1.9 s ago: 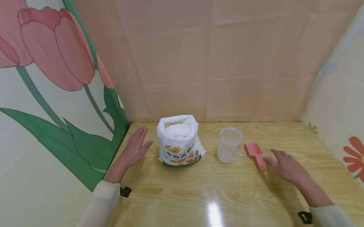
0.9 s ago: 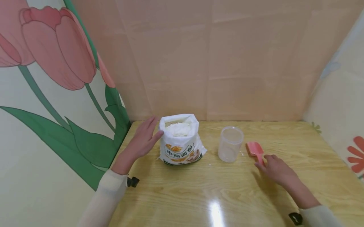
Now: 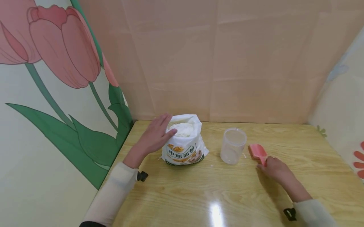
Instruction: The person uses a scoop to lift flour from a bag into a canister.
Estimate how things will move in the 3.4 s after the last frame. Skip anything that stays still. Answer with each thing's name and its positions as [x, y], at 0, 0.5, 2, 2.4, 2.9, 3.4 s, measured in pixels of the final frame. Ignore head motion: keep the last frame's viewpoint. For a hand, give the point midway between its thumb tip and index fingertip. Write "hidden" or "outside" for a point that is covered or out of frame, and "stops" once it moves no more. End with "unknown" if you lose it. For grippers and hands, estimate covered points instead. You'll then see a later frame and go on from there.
pink plastic scoop: [259, 153] [259, 153] [265, 134] [258, 126] [234, 117] [213, 115]
right hand: [270, 167] [270, 164] [283, 141] [277, 131] [253, 121] [232, 117]

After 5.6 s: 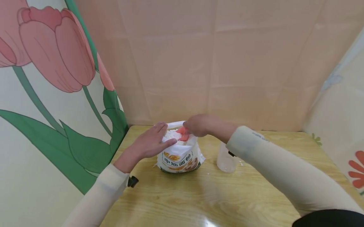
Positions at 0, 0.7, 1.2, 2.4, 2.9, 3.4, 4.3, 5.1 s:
pink plastic scoop: [183, 134] [183, 132] [185, 130] [215, 129] [228, 134] [237, 140] [239, 144] [238, 139]
right hand: [196, 133] [200, 132] [202, 133] [233, 136] [246, 140] [255, 146] [256, 147] [254, 139]

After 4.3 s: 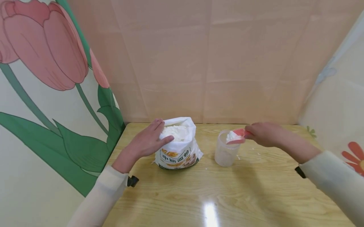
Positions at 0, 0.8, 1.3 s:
right hand: [254, 138] [252, 130] unknown

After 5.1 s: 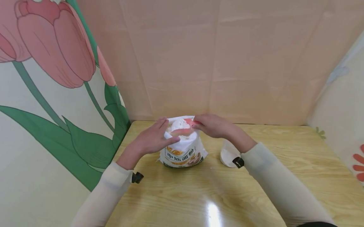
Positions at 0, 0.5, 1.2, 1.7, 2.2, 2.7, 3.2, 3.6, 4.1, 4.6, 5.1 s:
pink plastic scoop: [184, 127] [190, 126] [210, 123] [224, 125] [237, 129] [246, 134] [246, 135] [245, 135] [245, 135] [245, 132] [234, 120]
right hand: [201, 127] [208, 127] [227, 127] [243, 130] [255, 136] [265, 139] [264, 138] [262, 137] [261, 135] [259, 132] [250, 119]

